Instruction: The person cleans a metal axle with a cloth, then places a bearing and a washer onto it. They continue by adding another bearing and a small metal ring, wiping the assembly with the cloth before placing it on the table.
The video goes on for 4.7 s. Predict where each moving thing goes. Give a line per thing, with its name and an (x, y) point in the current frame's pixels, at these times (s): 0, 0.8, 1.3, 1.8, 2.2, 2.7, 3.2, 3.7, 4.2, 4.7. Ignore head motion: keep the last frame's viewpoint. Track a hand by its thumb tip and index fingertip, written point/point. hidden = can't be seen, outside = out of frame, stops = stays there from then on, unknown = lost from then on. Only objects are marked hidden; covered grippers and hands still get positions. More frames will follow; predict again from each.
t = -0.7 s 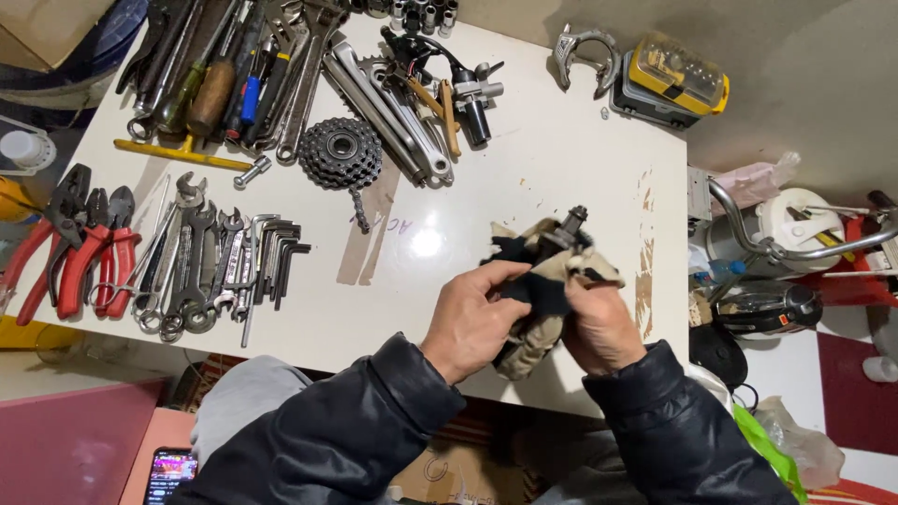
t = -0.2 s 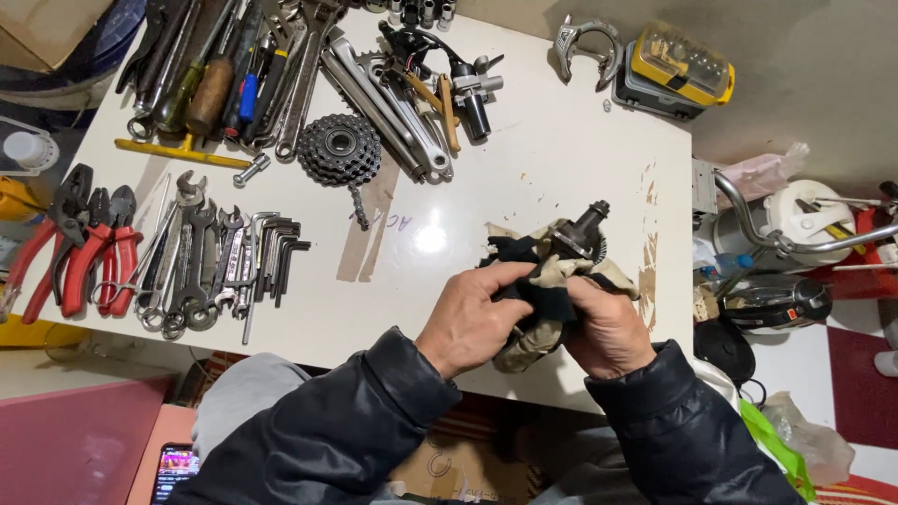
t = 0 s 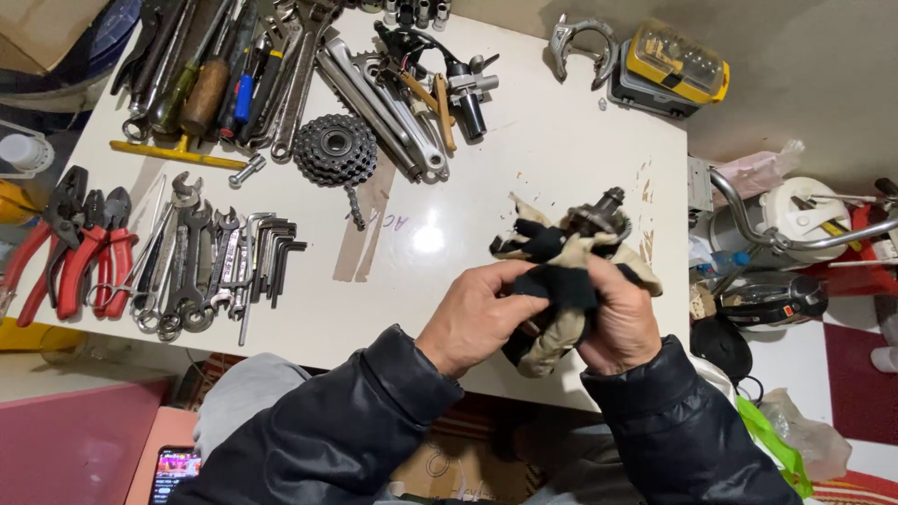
metal axle with bearing cups: (586, 233) (595, 236) (599, 233) (585, 239) (607, 241) (567, 243) (550, 232) (573, 246) (526, 238) (562, 227)
black and beige striped cloth: (564, 292) (578, 288) (578, 285) (553, 286) (565, 289) (576, 305) (581, 291) (595, 270) (534, 298) (527, 297)
left hand: (545, 297)/(553, 271) (551, 287)/(567, 293) (542, 294)/(551, 298) (525, 288)/(531, 295) (546, 274)/(544, 286) (543, 260)/(558, 276) (533, 250)/(548, 262) (556, 273)/(559, 287) (525, 259)/(523, 274) (557, 288)/(514, 239)
right hand: (556, 256)/(540, 244) (566, 274)/(549, 275) (573, 249)/(551, 251) (542, 260)/(526, 247) (543, 271)/(539, 258) (568, 260)/(547, 275) (601, 231)/(534, 269) (604, 229)/(596, 207) (545, 276)/(568, 237) (555, 217)/(534, 231)

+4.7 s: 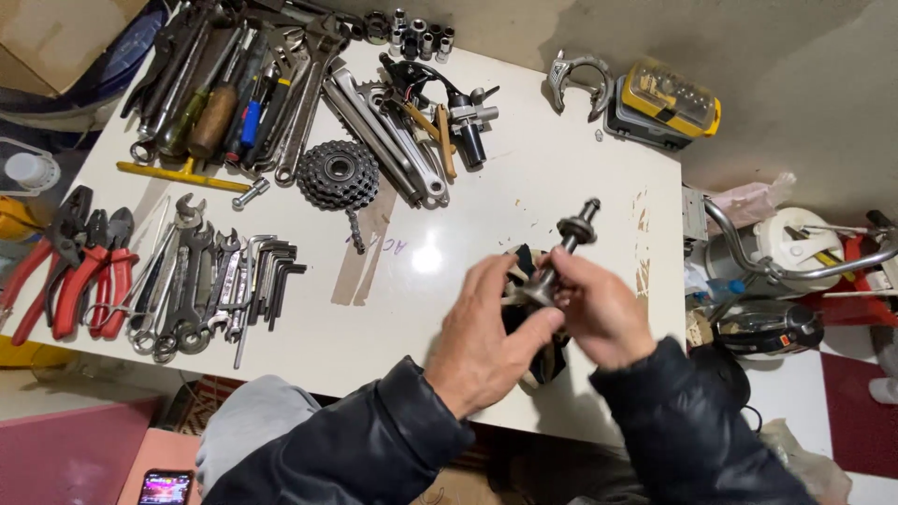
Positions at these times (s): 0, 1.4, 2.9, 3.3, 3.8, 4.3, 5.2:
metal axle with bearing cups: (561, 255) (569, 97) stops
left hand: (556, 318)/(514, 267) (536, 296)/(528, 300) (529, 332)/(519, 323) (529, 340)/(521, 328) (516, 335)/(516, 331) (526, 324)/(528, 316) (530, 297)/(508, 290)
right hand: (554, 246)/(533, 258) (564, 103)/(577, 112) (551, 130)/(586, 107) (574, 129)/(573, 124) (581, 114)/(594, 109) (584, 118)/(593, 112) (446, 137)/(467, 137)

